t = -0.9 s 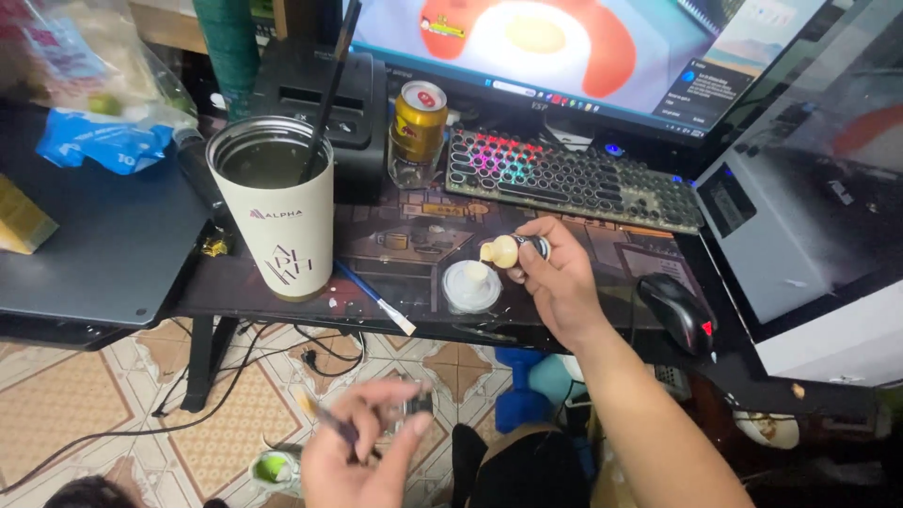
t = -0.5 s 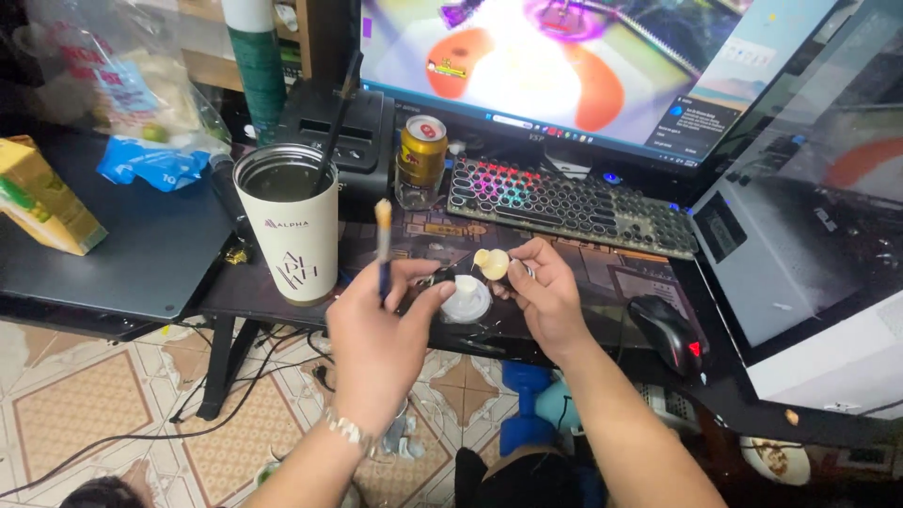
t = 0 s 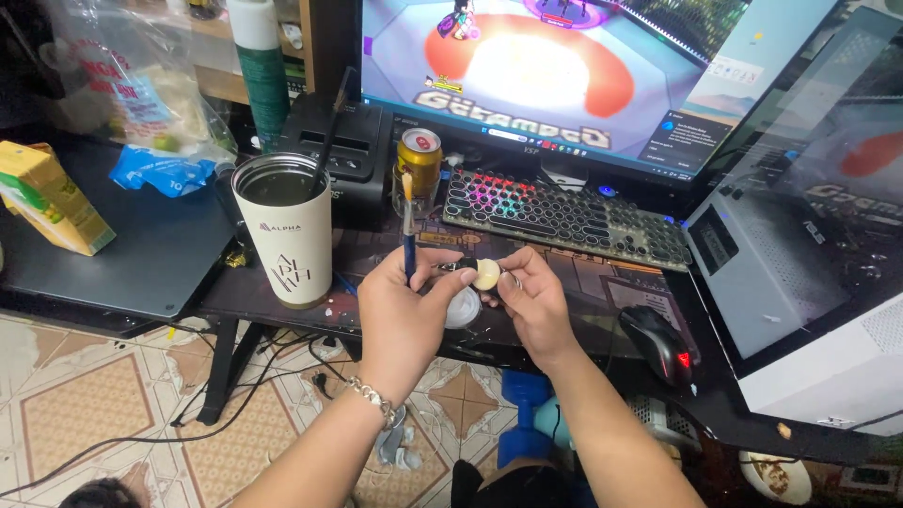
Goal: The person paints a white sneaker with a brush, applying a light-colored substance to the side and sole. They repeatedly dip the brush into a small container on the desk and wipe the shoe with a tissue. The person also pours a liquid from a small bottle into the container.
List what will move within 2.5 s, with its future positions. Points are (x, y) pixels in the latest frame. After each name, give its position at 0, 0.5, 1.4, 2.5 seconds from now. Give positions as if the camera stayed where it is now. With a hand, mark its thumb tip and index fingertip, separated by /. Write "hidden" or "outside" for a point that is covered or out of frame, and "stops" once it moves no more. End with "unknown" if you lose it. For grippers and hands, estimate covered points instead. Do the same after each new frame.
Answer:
small paint bottle with cream top: (488, 275) (510, 318) (554, 292) (547, 299)
black bottle cap: (467, 264) (475, 302) (562, 273) (563, 277)
blue paintbrush with tan bristles: (409, 248) (451, 266) (392, 397) (695, 449)
left hand: (465, 272)/(443, 284) (485, 310)/(443, 330) (425, 426)/(385, 442) (416, 325)/(403, 283)
right hand: (503, 273)/(502, 266) (497, 327)/(515, 310) (531, 301)/(565, 278) (773, 438)/(771, 402)

